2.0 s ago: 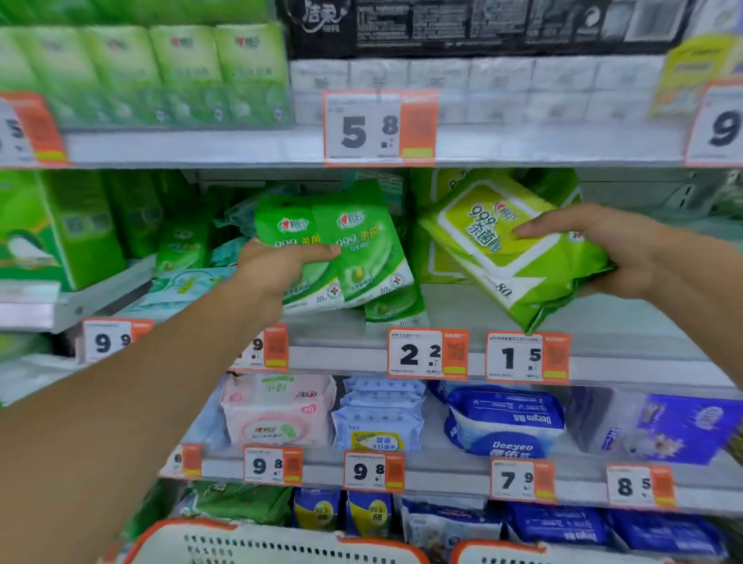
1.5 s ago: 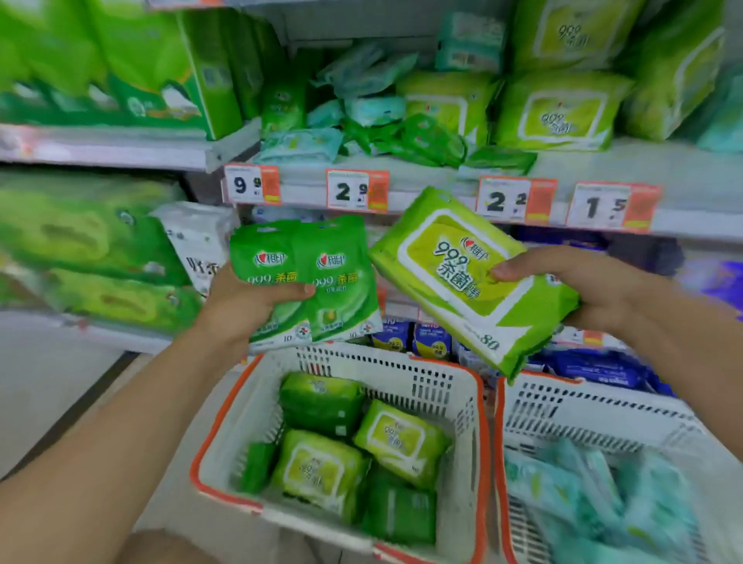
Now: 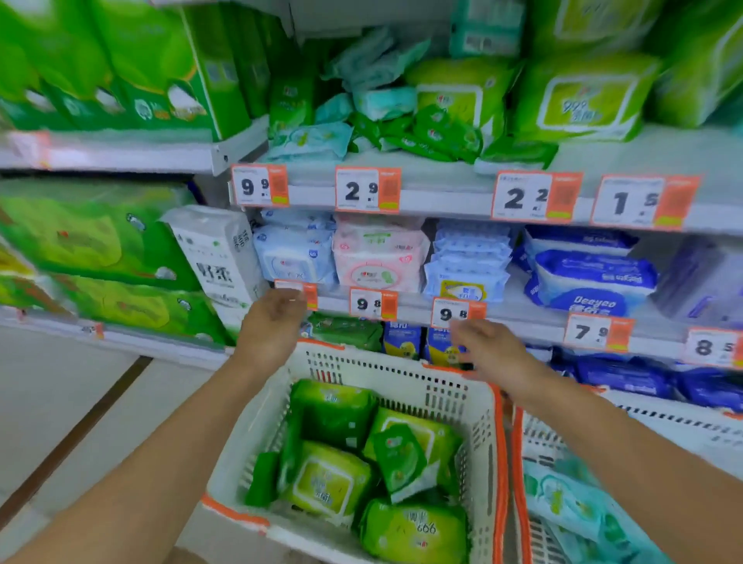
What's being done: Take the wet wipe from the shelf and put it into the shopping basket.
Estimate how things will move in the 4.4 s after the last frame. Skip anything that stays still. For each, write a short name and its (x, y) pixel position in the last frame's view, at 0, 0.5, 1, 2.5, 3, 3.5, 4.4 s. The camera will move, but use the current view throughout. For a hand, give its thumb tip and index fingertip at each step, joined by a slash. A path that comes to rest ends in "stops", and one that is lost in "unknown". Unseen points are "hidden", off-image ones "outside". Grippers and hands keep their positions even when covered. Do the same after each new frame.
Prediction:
flat teal wipe packs: (311, 141) (329, 135) (311, 100) hidden hidden (591, 460) (457, 325)
bunch of teal lidded wipe packs: (377, 60) (377, 60) (351, 58) (488, 285) (478, 305) (600, 328) (637, 423)
left hand: (304, 294)/(308, 301) (355, 136)/(296, 134) (319, 128)/(308, 135) unknown
right hand: (449, 318)/(444, 330) (380, 132)/(393, 68) (361, 119)/(366, 95) (474, 337)/(488, 278) (485, 328)/(475, 294) (619, 348)/(585, 326) (653, 418)/(616, 360)

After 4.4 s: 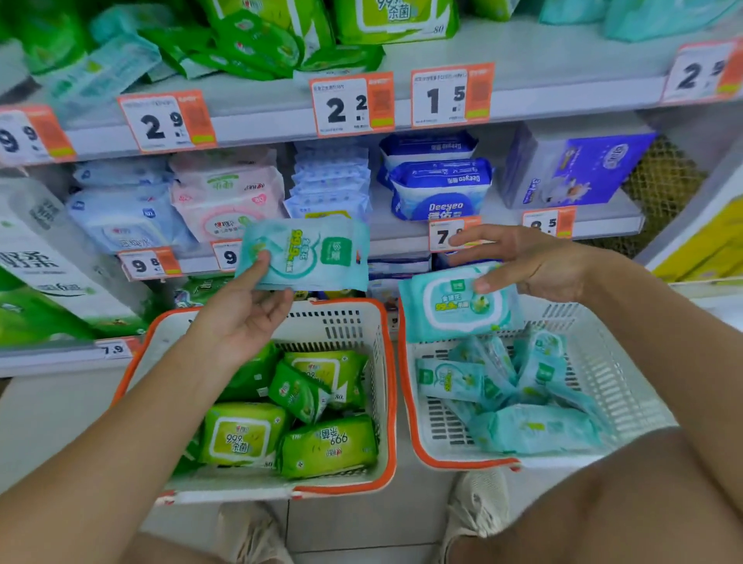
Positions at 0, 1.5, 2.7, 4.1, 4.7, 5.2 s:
bunch of teal lidded wipe packs: (459, 302) hidden hidden (450, 370) stops
slim teal wipe pack: (104, 70) (104, 70) (183, 224) (133, 264) (379, 279) (502, 331)
small green wipe pack: (255, 44) (255, 44) (276, 209) (301, 310) (320, 397) (320, 397)
left hand: (271, 253)/(278, 259) (148, 37)/(132, 27) (138, 140)/(200, 156) (73, 218)/(127, 223) (374, 318)/(373, 300) (352, 250)/(347, 239)
right hand: (468, 294)/(447, 253) (256, 56)/(257, 30) (165, 147)/(214, 171) (291, 294)/(285, 289) (395, 235)/(386, 233) (491, 263)/(492, 243)

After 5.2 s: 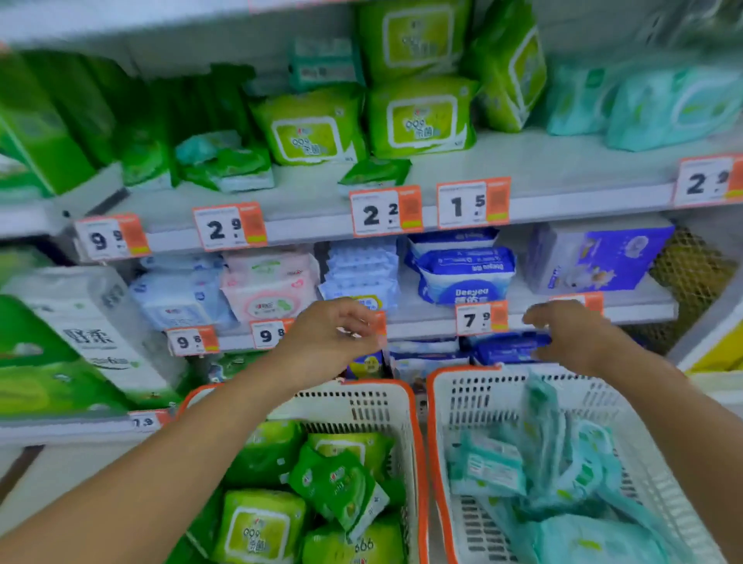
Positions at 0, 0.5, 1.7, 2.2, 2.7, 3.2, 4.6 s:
small green wipe pack: (375, 173) (375, 179) (202, 148) (200, 290) (301, 356) (296, 436) hidden
teal wipe pack with white lid: (325, 64) (325, 64) (240, 127) (247, 264) (355, 376) (523, 498) (523, 498)
teal wipe pack with white lid: (208, 147) (208, 147) (208, 147) (208, 147) hidden hidden (192, 153)
left hand: (386, 344)/(381, 334) (306, 182)/(288, 187) (209, 140)/(206, 134) (231, 313)/(229, 286) (307, 402)/(309, 364) (284, 447)/(272, 434) (169, 168)/(140, 160)
right hand: (522, 354)/(521, 333) (342, 176)/(369, 160) (281, 149)/(240, 111) (285, 297)/(246, 253) (366, 348)/(357, 346) (465, 389)/(478, 385) (228, 184)/(217, 158)

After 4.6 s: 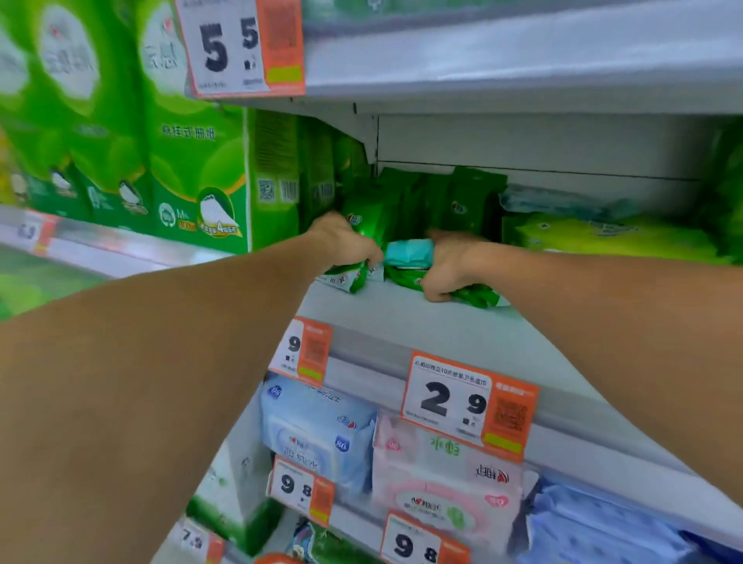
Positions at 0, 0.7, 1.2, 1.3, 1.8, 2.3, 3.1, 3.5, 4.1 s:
small green wipe pack: (354, 244) (401, 273) (539, 395) (570, 508) outside outside outside outside outside
teal wipe pack with white lid: (409, 252) (569, 292) (737, 384) outside hidden outside outside outside outside
small green wipe pack: (478, 295) outside outside hidden hidden hidden hidden hidden hidden
small green wipe pack: (406, 278) (569, 336) (661, 460) outside outside hidden hidden outside outside
left hand: (376, 264)/(346, 244) (463, 290)/(389, 276) (666, 316)/(671, 362) unknown
right hand: (441, 305)/(433, 266) (609, 353)/(578, 298) outside outside unknown

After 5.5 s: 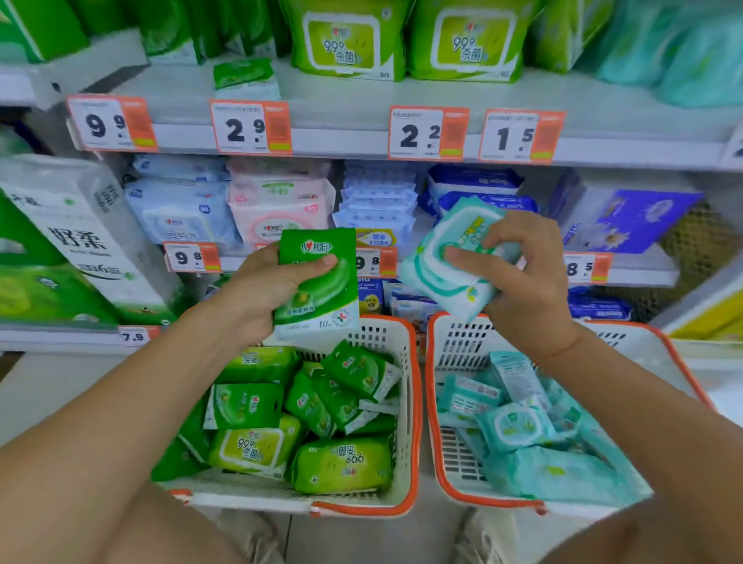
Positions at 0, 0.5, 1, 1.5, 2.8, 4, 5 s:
small green wipe pack: (317, 283) (373, 300) (388, 313) (371, 308) hidden (266, 411) hidden
teal wipe pack with white lid: (461, 258) (472, 318) (488, 359) (519, 389) hidden hidden hidden
small green wipe pack: (246, 79) (246, 79) (246, 79) (246, 79) (225, 72) (195, 103) hidden
large lime-green wipe pack: (346, 38) (346, 38) (346, 38) (346, 38) (346, 38) (366, 92) hidden
left hand: (338, 260)/(330, 251) (371, 280)/(375, 263) (388, 293)/(392, 276) (361, 270)/(373, 270) (232, 71)/(216, 64) (189, 96)/(208, 85) (527, 44)/(500, 18)
right hand: (460, 252)/(454, 241) (487, 306)/(486, 294) (504, 350)/(506, 325) (568, 413)/(528, 389) (239, 80)/(242, 78) (389, 59)/(381, 79) (542, 73)/(568, 31)

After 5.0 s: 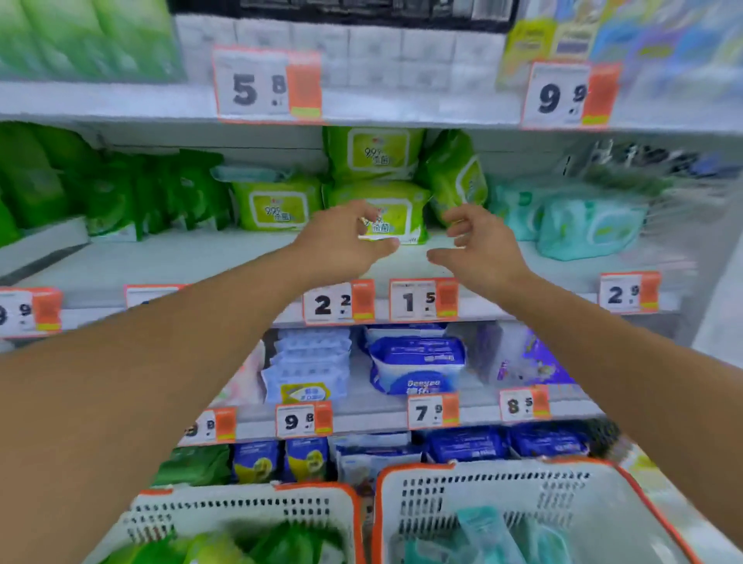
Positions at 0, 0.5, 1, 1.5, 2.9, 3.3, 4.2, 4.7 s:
large teal wipe pack: (590, 224) (580, 229) (472, 213) (342, 202) (195, 247) (164, 249) (52, 454) outside
large lime-green wipe pack: (454, 174) (454, 174) (454, 174) (445, 174) (352, 243) (316, 234) (300, 427) outside
left hand: (403, 240)/(383, 218) (457, 269)/(446, 263) (481, 246)/(456, 197) (335, 208)/(318, 186) (189, 244)/(168, 234) (158, 243)/(147, 233) (23, 489)/(32, 418) outside
right hand: (426, 254)/(442, 222) (581, 260)/(567, 193) (470, 242)/(461, 191) (435, 200)/(466, 157) (367, 222)/(376, 234) (332, 212)/(332, 222) (347, 414)/(357, 359) (317, 450)/(326, 435)

